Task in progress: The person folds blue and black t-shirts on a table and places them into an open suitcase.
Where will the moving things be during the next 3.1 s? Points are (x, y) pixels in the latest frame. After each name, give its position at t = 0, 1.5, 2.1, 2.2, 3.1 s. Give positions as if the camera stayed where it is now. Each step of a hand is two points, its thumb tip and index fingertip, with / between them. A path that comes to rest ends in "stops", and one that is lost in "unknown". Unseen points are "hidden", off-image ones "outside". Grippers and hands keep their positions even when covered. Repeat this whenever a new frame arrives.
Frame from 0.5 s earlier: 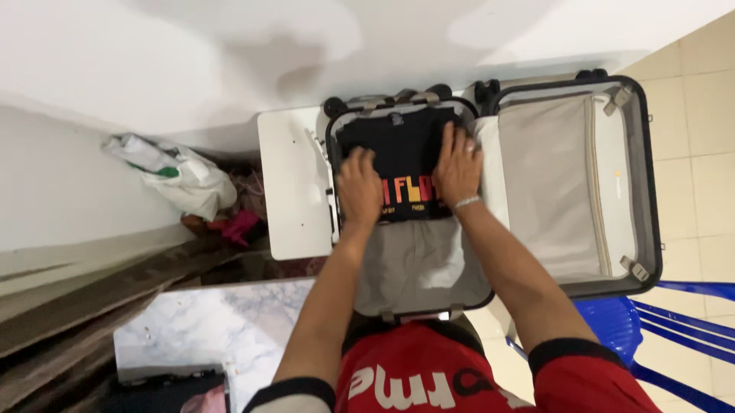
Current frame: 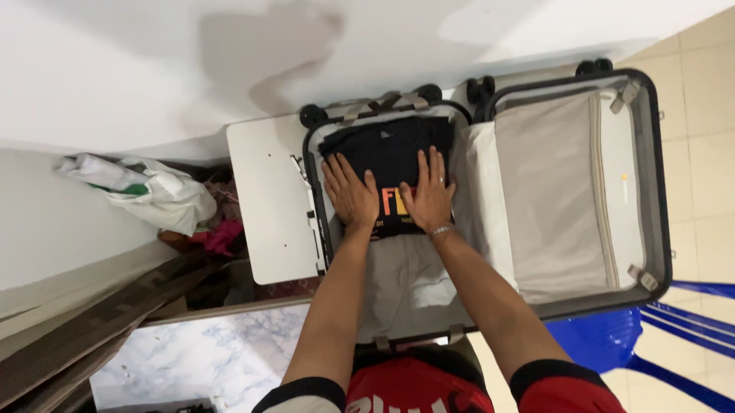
left hand: (368, 169)/(338, 152) (379, 220)/(352, 197) (383, 269)/(364, 240) (382, 272)/(358, 250) outside/(323, 393)
right hand: (402, 185)/(423, 154) (421, 236)/(449, 204) (439, 265)/(447, 246) (438, 274)/(447, 243) (405, 411)/(389, 402)

